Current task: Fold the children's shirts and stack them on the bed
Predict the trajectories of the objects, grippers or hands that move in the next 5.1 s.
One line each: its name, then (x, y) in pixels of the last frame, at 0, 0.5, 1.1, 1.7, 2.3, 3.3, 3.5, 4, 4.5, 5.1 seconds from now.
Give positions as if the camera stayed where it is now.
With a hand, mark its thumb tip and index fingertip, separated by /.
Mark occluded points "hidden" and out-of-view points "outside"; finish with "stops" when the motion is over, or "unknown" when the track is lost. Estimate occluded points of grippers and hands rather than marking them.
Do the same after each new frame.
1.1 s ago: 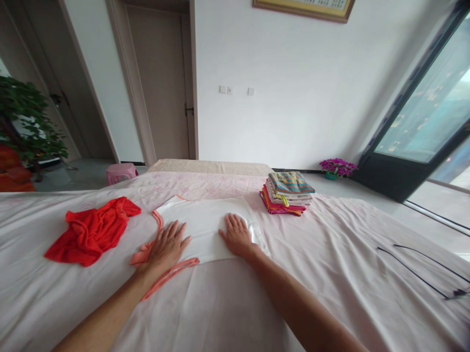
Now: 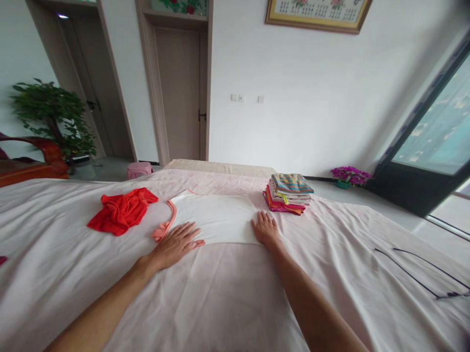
left hand: (194, 245)/(200, 232) (194, 249)/(202, 237) (192, 253)/(202, 240) (190, 253)/(203, 242) (191, 254)/(201, 241) (208, 205)/(207, 198) (194, 201)/(191, 195) (201, 203)/(202, 196) (183, 194)/(178, 194) (192, 197)/(190, 198)

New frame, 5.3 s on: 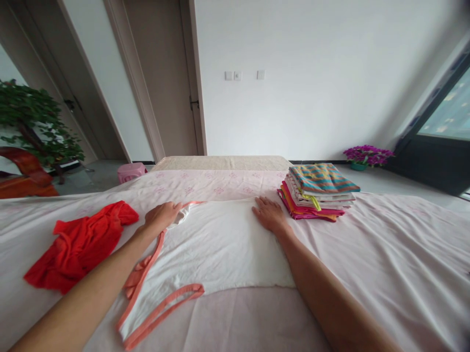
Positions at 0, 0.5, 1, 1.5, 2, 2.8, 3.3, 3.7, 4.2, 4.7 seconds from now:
white sleeveless shirt with coral trim and colorful print: (220, 246) (221, 244) (219, 245) (218, 247) (215, 254) (211, 258) (211, 260) (211, 263) (196, 283) (208, 274)
left hand: (182, 204)/(177, 211) (197, 203)/(196, 199) (183, 214)/(181, 207) (178, 219)/(177, 217) (166, 225)/(173, 221) (161, 221)/(170, 219) (193, 237)/(193, 220) (168, 252)/(174, 237) (105, 347)/(124, 343) (157, 256)/(161, 247)
right hand: (255, 208)/(257, 199) (255, 208)/(257, 199) (257, 206)/(257, 199) (260, 200)/(256, 198) (269, 219)/(258, 214) (270, 218)/(260, 216) (239, 230)/(241, 215) (264, 233)/(267, 217) (251, 262)/(244, 246) (253, 262)/(245, 247)

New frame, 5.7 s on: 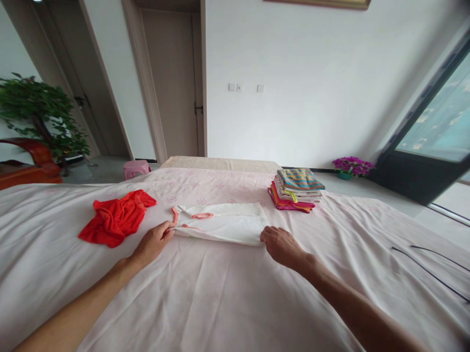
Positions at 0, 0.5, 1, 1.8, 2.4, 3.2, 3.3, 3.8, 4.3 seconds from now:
white sleeveless shirt with coral trim and colorful print: (219, 224) (218, 219) (219, 218) (220, 217) (223, 218) (221, 218) (221, 218) (212, 218) (206, 218)
left hand: (173, 231)/(175, 231) (177, 216)/(178, 216) (193, 216)/(197, 210) (203, 223)/(201, 210) (203, 223)/(206, 211) (199, 226)/(209, 214) (199, 225)/(209, 214) (195, 223)/(203, 217) (193, 223)/(202, 217)
right hand: (271, 243)/(263, 242) (260, 211)/(256, 209) (249, 209)/(247, 205) (251, 215)/(254, 206) (256, 214)/(259, 206) (259, 215)/(263, 212) (260, 215)/(262, 213) (238, 205)/(239, 205) (219, 212)/(216, 208)

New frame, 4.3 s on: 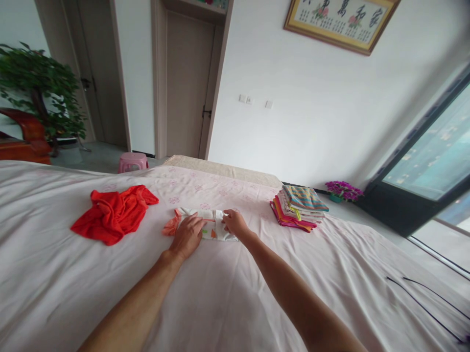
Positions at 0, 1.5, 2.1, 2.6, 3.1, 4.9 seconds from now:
white sleeveless shirt with coral trim and colorful print: (210, 225) (222, 225) (206, 225) (210, 221) (206, 221) (217, 222)
left hand: (198, 228)/(207, 224) (186, 219)/(194, 218) (178, 219)/(186, 214) (200, 221)/(207, 217) (197, 221)/(200, 215) (204, 227)/(206, 216)

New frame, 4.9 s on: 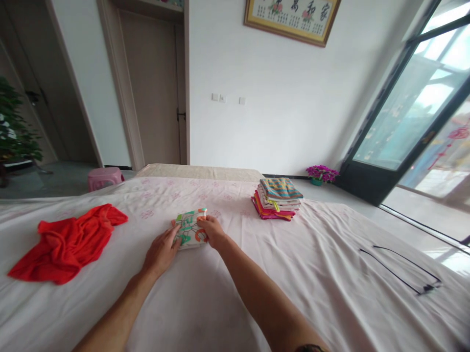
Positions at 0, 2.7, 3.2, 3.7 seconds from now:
white sleeveless shirt with coral trim and colorful print: (191, 230) (278, 185) stops
left hand: (179, 238)/(182, 225) (178, 236)/(180, 234) stops
right hand: (198, 221)/(200, 220) (270, 180)/(270, 174) (271, 179)/(267, 179) (227, 242)/(227, 229)

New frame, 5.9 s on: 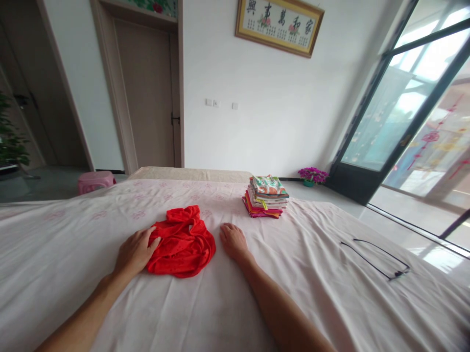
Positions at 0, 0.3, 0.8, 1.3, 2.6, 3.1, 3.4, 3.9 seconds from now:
red shirt: (181, 243) (180, 244) (176, 244) (172, 244) (188, 253) (188, 254) (187, 231) (193, 245)
left hand: (156, 238)/(155, 229) (152, 238)/(154, 233) (127, 229)/(131, 237) (128, 226)/(131, 222) (149, 237)/(153, 235) (148, 237)/(154, 232) (120, 230)/(124, 224) (151, 233)/(151, 222)
right hand: (222, 233)/(220, 229) (222, 234)/(219, 229) (222, 235)/(218, 231) (211, 243)/(204, 240) (216, 235)/(210, 234) (194, 216)/(190, 218) (233, 199)/(231, 199) (237, 219)/(232, 210)

